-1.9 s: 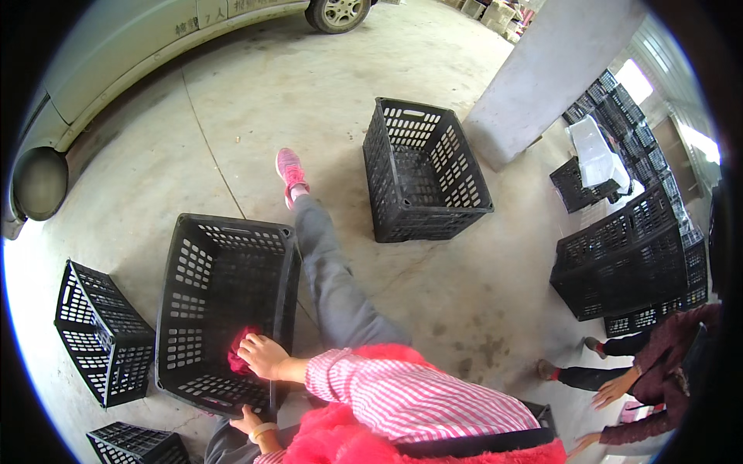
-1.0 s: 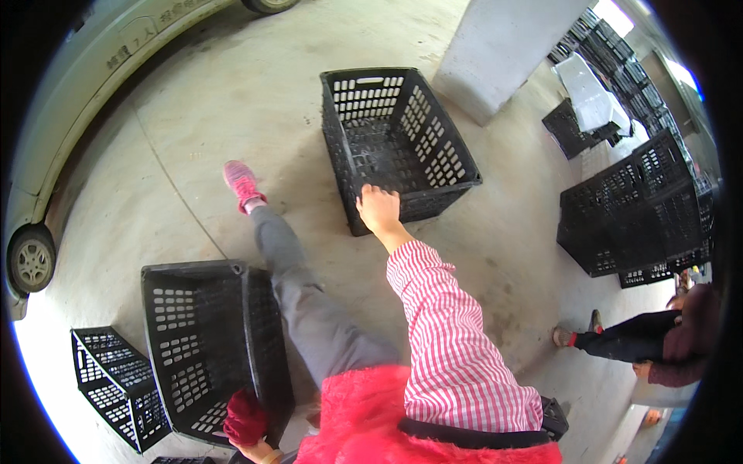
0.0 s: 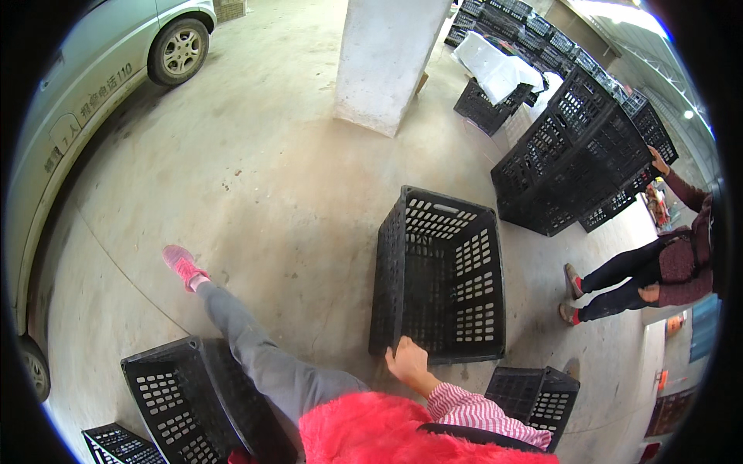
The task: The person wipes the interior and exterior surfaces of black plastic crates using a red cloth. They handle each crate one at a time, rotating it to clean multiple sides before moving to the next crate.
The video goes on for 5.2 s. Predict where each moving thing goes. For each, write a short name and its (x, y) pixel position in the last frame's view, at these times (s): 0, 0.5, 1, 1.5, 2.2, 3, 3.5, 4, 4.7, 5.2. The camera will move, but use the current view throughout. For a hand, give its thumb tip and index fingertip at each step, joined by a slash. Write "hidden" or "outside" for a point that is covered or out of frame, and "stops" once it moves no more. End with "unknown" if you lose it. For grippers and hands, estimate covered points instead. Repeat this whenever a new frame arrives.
red cloth: (240, 457) (237, 459) (234, 460) (236, 463) (238, 461) outside outside (216, 460) (171, 451) (142, 375)
black plastic crate: (207, 406) (207, 406) (207, 406) (207, 406) (208, 425) (198, 415) (198, 413) (200, 407) (202, 416) (210, 424)
black plastic crate: (439, 278) (484, 237) (460, 261) stops
right hand: (387, 348)/(402, 345) (502, 280)/(517, 272) outside/(207, 442) outside/(234, 463) outside/(231, 459) outside outside (209, 457)/(198, 450) (170, 458)/(155, 451) (121, 366)/(112, 350)

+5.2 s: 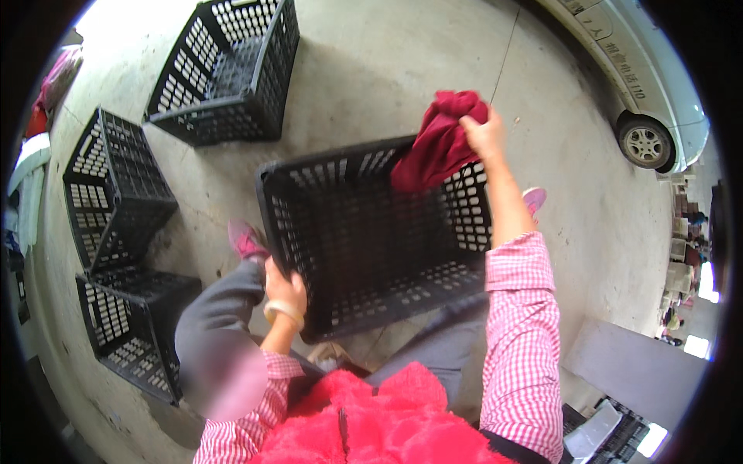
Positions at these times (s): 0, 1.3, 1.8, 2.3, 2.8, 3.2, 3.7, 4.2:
red cloth: (441, 142) (451, 180) (436, 162) (282, 196) (439, 174) (315, 202) (425, 179) (311, 200)
black plastic crate: (377, 235) (395, 227) (426, 211) (429, 216) (418, 212) (425, 211) stops
right hand: (460, 114)/(474, 102) (473, 162)/(478, 156) (440, 154)/(457, 153) (267, 215)/(281, 186) (463, 173)/(471, 177) (266, 221)/(286, 203) (460, 178)/(462, 173) (272, 222)/(285, 201)

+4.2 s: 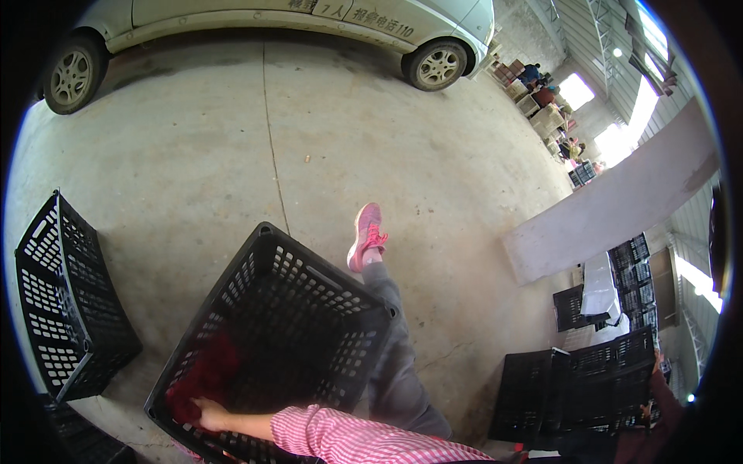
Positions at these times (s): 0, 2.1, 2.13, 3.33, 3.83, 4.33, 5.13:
red cloth: (202, 380) (240, 329) (237, 333) (237, 359) (294, 303) (266, 390) (288, 388)
black plastic crate: (274, 348) (269, 379) stops
left hand: (240, 458)/(219, 457) outside/(234, 459) outside/(233, 458) (246, 461)/(228, 454) stops
right hand: (194, 421)/(187, 396) (234, 363)/(238, 337) (231, 369)/(233, 343) (248, 408)/(229, 390) (323, 323)/(315, 314) (291, 428)/(267, 420) (280, 434)/(269, 423)

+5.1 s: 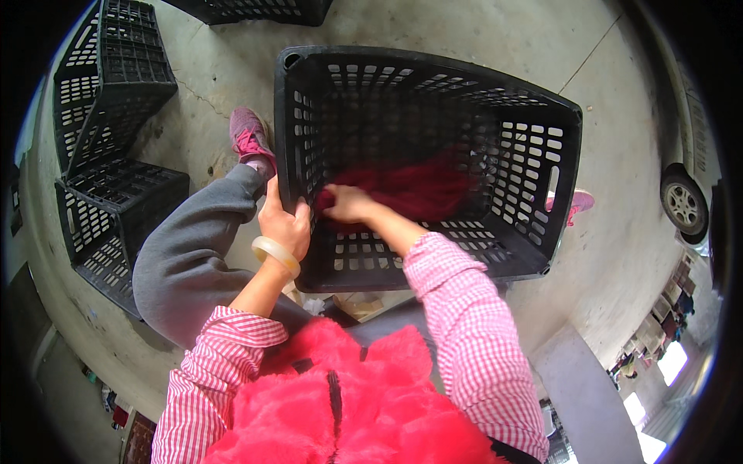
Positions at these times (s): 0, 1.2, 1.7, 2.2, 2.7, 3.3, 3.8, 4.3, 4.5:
red cloth: (395, 193) (482, 144) (490, 174) (493, 196) (531, 131) (482, 241) (368, 238) (512, 286) (571, 350)
black plastic crate: (424, 169) (415, 163) (417, 160) (421, 162) (424, 173) (432, 171) (443, 182) (437, 176) (458, 218)
left hand: (296, 198)/(289, 174) (301, 200)/(283, 173) (305, 196)/(290, 167) (305, 191)/(290, 163) (301, 185)/(287, 158) (306, 176)/(290, 150) (318, 206)/(295, 175) (324, 242)/(324, 233) (363, 236)/(361, 216)
right hand: (335, 212)/(338, 193) (504, 153)/(507, 147) (523, 179)/(524, 175) (516, 249)/(513, 228) (586, 173)/(573, 142) (456, 282)/(474, 261) (381, 288)/(385, 265) (532, 330)/(540, 311) (568, 392)/(577, 372)

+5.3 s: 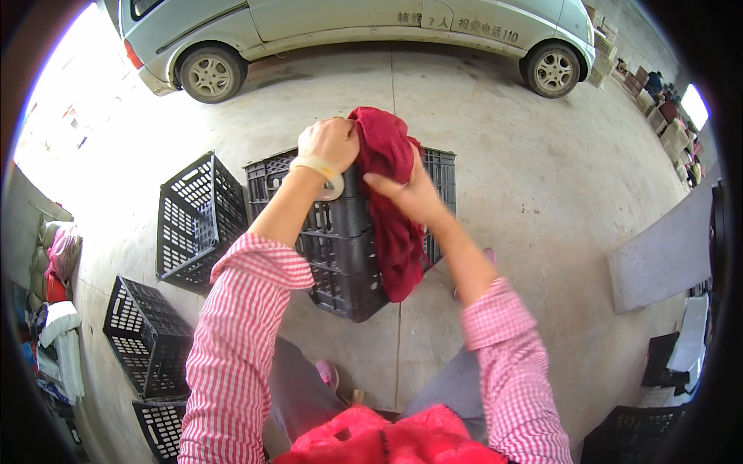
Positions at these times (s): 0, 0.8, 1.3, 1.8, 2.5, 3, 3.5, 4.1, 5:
red cloth: (391, 197) (400, 264) (390, 184) (403, 211) (369, 182) (476, 201) (450, 243) (381, 247) (455, 232)
black plastic crate: (351, 226) (348, 237) (354, 212) (364, 218) (390, 228) (361, 217) (358, 217) (370, 211) (364, 206)
left hand: (351, 129)/(346, 136) (343, 145)/(330, 158) (351, 117)/(333, 132) (378, 121)/(362, 135) (354, 125)/(336, 142) (287, 119)/(275, 135) (287, 130)/(273, 142) (316, 120)/(293, 136) (302, 141)/(285, 148)
right hand: (377, 169)/(388, 136) (404, 263)/(400, 241) (409, 203)/(411, 184) (400, 244)/(414, 204) (387, 208)/(389, 177) (471, 200)/(476, 191) (444, 244)/(449, 233) (364, 274)/(367, 251) (449, 228)/(450, 232)

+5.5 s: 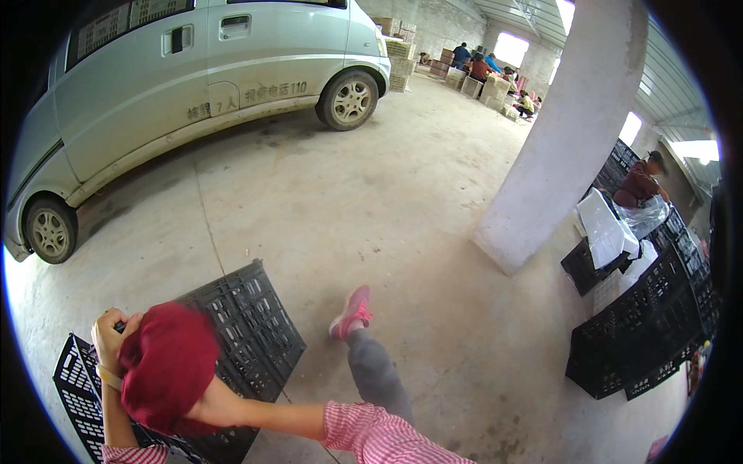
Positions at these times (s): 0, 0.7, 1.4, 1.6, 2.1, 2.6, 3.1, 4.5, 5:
red cloth: (169, 367) (289, 304) (303, 368) (291, 359) (238, 347) (237, 278) (256, 421) (172, 317) (313, 372)
black plastic crate: (215, 360) (212, 358) (205, 359) (197, 362) (212, 372) (224, 383) (231, 362) (224, 369) (206, 354)
left hand: (134, 318)/(122, 329) (149, 316)/(137, 325) (167, 265)/(162, 278) (169, 264)/(162, 277) (161, 266)/(157, 268) (161, 281)/(160, 276) (168, 272)/(174, 268) (127, 286)/(133, 279) (108, 296)/(116, 286)
right hand: (178, 394)/(170, 353) (278, 309)/(284, 310) (297, 379)/(293, 356) (294, 363)/(289, 344) (247, 370)/(232, 333) (237, 299)/(240, 270) (264, 449)/(251, 416) (181, 351)/(177, 313) (311, 383)/(316, 360)

